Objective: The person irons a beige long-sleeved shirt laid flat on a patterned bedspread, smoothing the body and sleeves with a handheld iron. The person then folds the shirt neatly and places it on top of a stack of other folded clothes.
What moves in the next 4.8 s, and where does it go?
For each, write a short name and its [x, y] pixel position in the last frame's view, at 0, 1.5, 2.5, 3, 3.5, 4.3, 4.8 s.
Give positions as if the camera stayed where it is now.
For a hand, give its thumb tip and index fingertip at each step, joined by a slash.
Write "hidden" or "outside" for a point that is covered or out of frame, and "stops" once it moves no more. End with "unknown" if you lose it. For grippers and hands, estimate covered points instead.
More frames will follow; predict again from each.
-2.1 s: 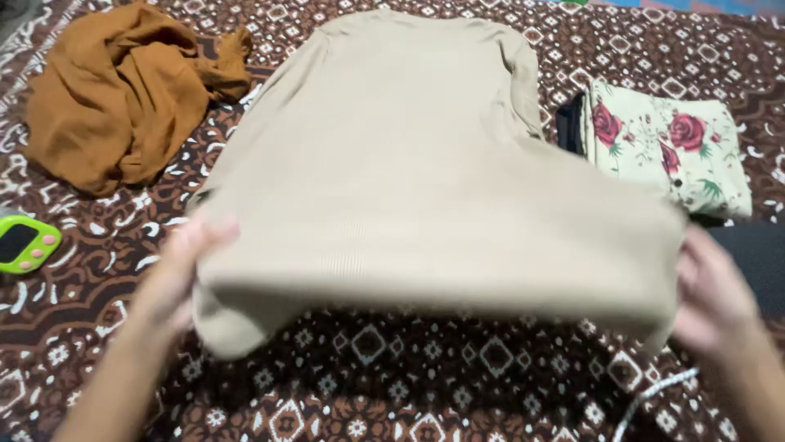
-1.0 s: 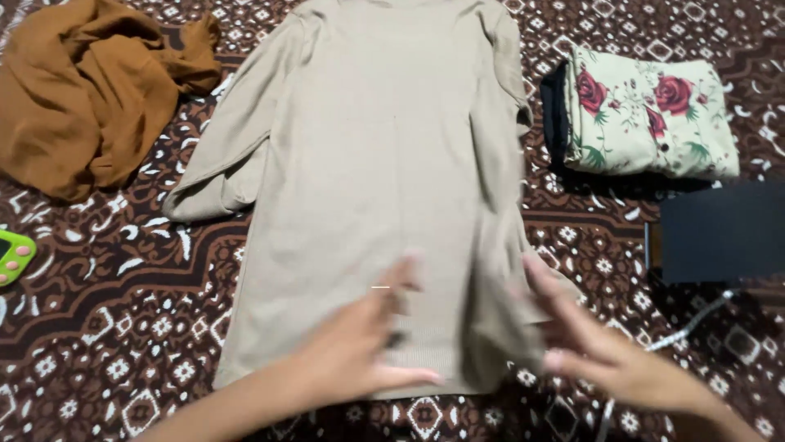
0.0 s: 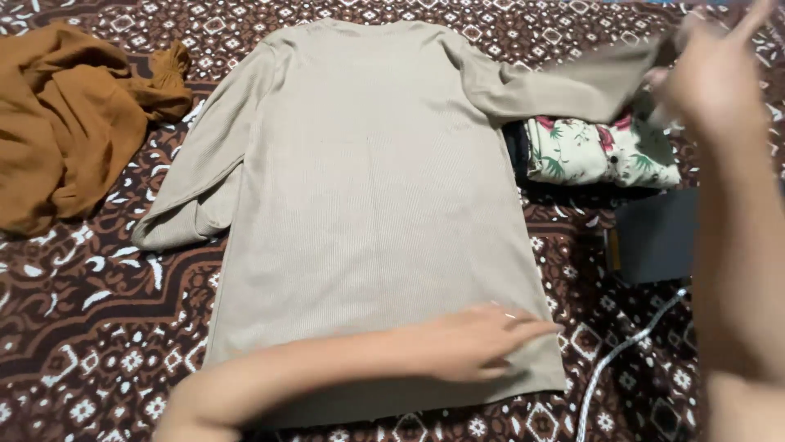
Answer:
beige long-sleeved shirt: [374, 203] [384, 227] [386, 226] [380, 203] stops
blue corded iron: [656, 242] [656, 242] [656, 242] [656, 242] [535, 230] [422, 76] [352, 147]
left hand: [524, 370]/[560, 327] [201, 424]/[185, 342] [92, 156]/[62, 147] [269, 148]/[245, 119] [408, 440]/[437, 416] [343, 282]/[337, 228] [265, 234]/[244, 210]
right hand: [655, 85]/[685, 56] [569, 414]/[559, 413] [633, 345]/[627, 345] unknown

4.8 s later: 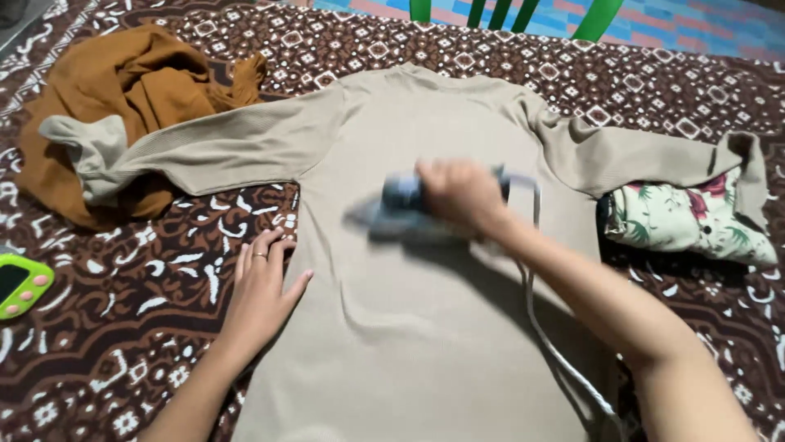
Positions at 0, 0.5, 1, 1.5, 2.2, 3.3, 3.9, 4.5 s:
blue corded iron: [423, 209] [422, 215] [393, 236] [380, 428] [384, 313] outside [548, 212] outside
left hand: [310, 274]/[293, 247] [295, 267]/[279, 250] [280, 271]/[269, 245] [282, 258]/[267, 230] [286, 257]/[270, 226] [305, 268]/[276, 215] [303, 269]/[286, 219] [300, 254]/[275, 213]
right hand: [436, 184]/[427, 168] [438, 193]/[435, 185] [410, 204]/[408, 201] [400, 403]/[390, 396] [396, 292]/[393, 268] outside [582, 190]/[580, 183] outside

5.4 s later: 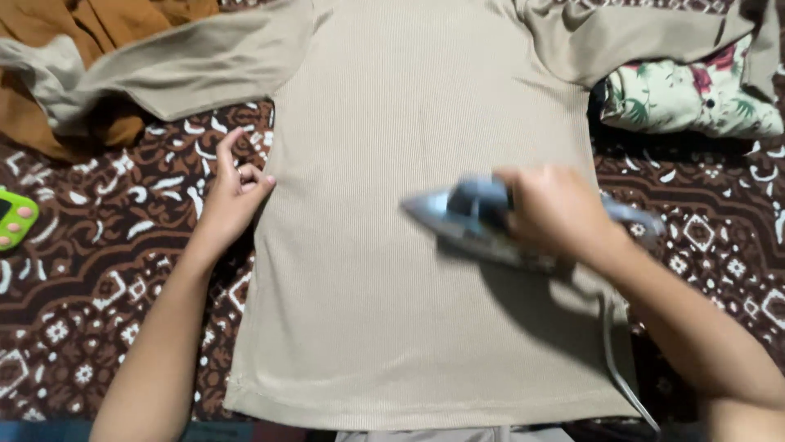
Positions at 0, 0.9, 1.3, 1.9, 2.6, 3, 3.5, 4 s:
blue corded iron: [491, 221] [443, 170] [414, 361] [380, 178] [367, 130] [373, 311] [488, 169] [586, 367]
left hand: [268, 180]/[241, 135] [274, 180]/[251, 132] [267, 181]/[244, 131] [268, 182]/[246, 136] [259, 177]/[241, 139] [273, 177]/[268, 178] [277, 178]/[265, 176] [277, 200]/[257, 137]
right hand: [513, 219]/[505, 191] [455, 150]/[457, 139] [442, 343]/[433, 352] [394, 159]/[391, 148] [377, 99]/[371, 93] [392, 303]/[383, 295] [507, 149]/[511, 145] [623, 386]/[610, 353]

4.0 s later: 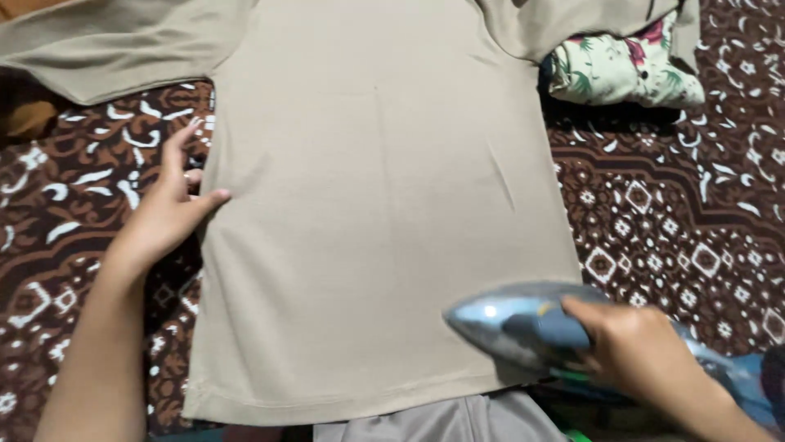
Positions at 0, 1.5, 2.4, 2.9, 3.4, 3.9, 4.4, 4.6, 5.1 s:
blue corded iron: [546, 331] [525, 214] [498, 88] [464, 62] [452, 23] [395, 130] outside [392, 36] [336, 22]
left hand: [225, 191]/[196, 124] [360, 269]/[357, 202] [357, 265]/[357, 202] [351, 259]/[352, 199] [339, 254]/[333, 192] [334, 253]/[322, 188] [335, 253]/[321, 184] [323, 256]/[284, 171] [303, 257]/[265, 179]
right hand: [578, 346]/[566, 316] [542, 204]/[542, 164] [508, 53]/[536, 13] [466, 18]/outside outside [404, 108]/[383, 61] outside [387, 11]/outside outside

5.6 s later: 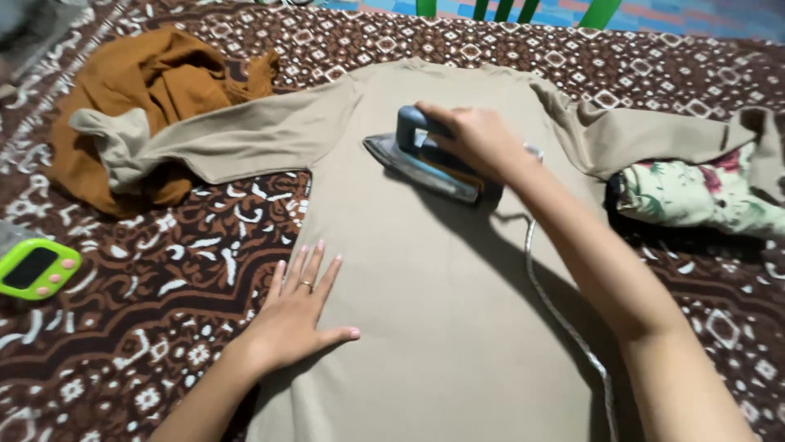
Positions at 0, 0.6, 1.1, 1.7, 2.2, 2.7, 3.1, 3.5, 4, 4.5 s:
blue corded iron: [429, 160] [397, 116] [406, 178] [396, 253] [399, 218] [467, 162] [501, 166] [539, 391] [554, 198] outside
left hand: [357, 334]/[337, 256] [355, 328]/[336, 256] [348, 311]/[321, 251] [311, 266]/[299, 214] [309, 264]/[300, 213] [314, 268]/[305, 221] [315, 269]/[307, 224] [307, 266]/[301, 221] [298, 263]/[293, 215] [297, 259]/[268, 207]
right hand: [432, 133]/[419, 101] [408, 91]/[394, 58] [417, 160]/[393, 124] [400, 235]/[370, 205] [398, 203]/[380, 170] [481, 141]/[472, 122] [516, 148]/[517, 127] [586, 394]/[556, 364] [596, 178]/[595, 170] outside

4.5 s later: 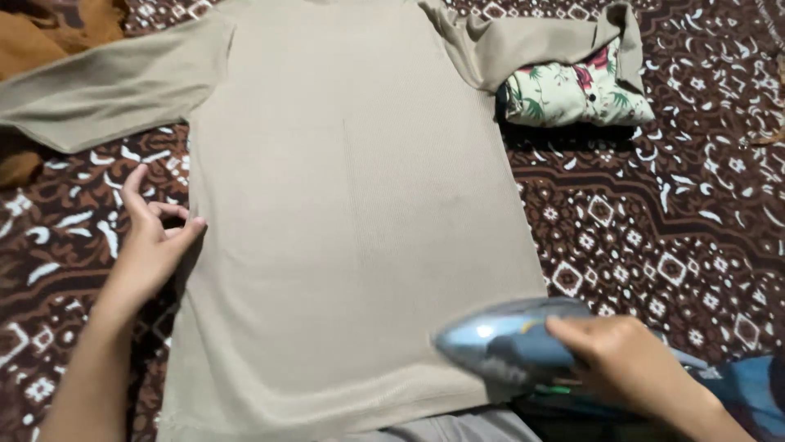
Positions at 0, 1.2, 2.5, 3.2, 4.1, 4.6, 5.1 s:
blue corded iron: [527, 346] [436, 363] [366, 372] [312, 264] [301, 252] [399, 216] [524, 316]
left hand: [199, 223]/[148, 171] [188, 390]/[134, 298] [186, 410]/[181, 318] [171, 359]/[164, 294] [174, 191]/[186, 184] [223, 201]/[200, 199] [217, 201]/[195, 184]
right hand: [567, 359]/[555, 335] [463, 370]/[449, 366] [392, 357]/[375, 355] [325, 244]/[313, 236] [326, 228]/[295, 209] [427, 188]/[418, 181] [584, 307]/[553, 271]

